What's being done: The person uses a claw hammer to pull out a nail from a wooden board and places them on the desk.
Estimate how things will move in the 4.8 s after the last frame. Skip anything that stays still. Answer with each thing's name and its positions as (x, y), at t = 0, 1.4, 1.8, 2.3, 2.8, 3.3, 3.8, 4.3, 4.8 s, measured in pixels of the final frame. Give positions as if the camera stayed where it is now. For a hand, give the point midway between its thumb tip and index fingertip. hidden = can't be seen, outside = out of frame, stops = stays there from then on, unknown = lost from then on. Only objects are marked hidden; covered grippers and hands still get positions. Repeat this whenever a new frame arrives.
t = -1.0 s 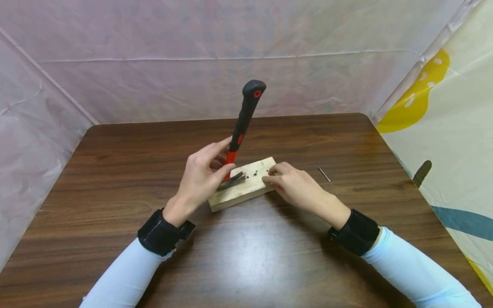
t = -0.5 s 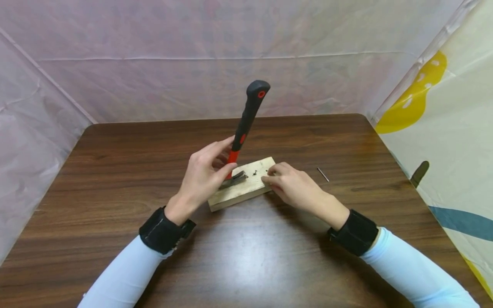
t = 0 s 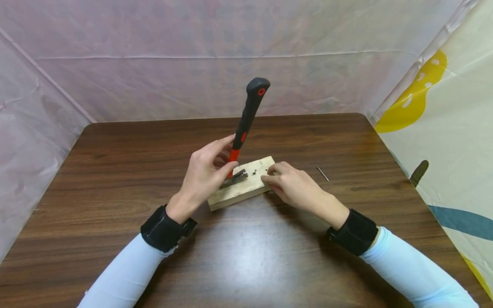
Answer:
black and red claw hammer: (243, 134) (228, 136) (222, 137) (218, 139) (209, 140) (197, 142) (190, 144) (184, 147) (179, 148)
small metal nail: (246, 174) (247, 172) (246, 171) (245, 171) (244, 169) (242, 166) stops
left hand: (236, 150) (230, 153) (227, 154) (225, 156) (219, 156) (213, 155) (210, 157) (205, 159) (203, 159)
right hand: (263, 183) (263, 183) (263, 183) (263, 183) (264, 183) (263, 182) (256, 173) (245, 169) (241, 171)

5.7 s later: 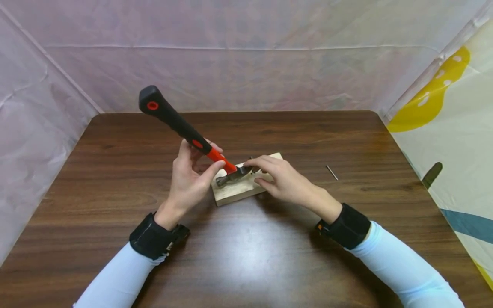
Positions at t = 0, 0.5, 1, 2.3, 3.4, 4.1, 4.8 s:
black and red claw hammer: (193, 138) (198, 134) (204, 134) (208, 135) (211, 135) stops
left hand: (215, 152) (222, 151) (226, 152) stops
right hand: (248, 173) (254, 170) (258, 166) (293, 162) (318, 169) (321, 169) unknown

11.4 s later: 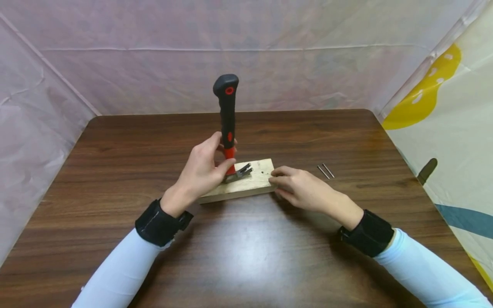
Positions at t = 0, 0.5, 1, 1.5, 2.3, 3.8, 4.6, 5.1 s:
black and red claw hammer: (228, 131) (224, 134) (211, 134) (202, 136) (193, 139) stops
left hand: (233, 152) (231, 154) (224, 153) (219, 154) stops
right hand: (270, 186) (270, 186) (269, 183) (261, 172) (242, 168) (240, 169) (252, 158) (278, 150)

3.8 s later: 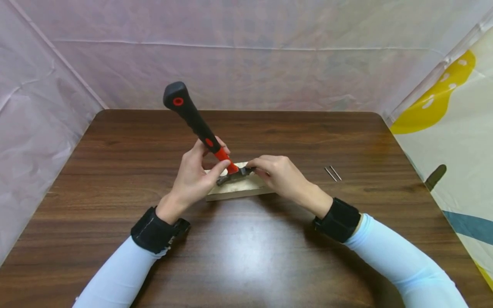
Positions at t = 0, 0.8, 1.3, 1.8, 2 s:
right hand: (249, 168) (262, 158) (288, 151) (309, 153) (314, 155)

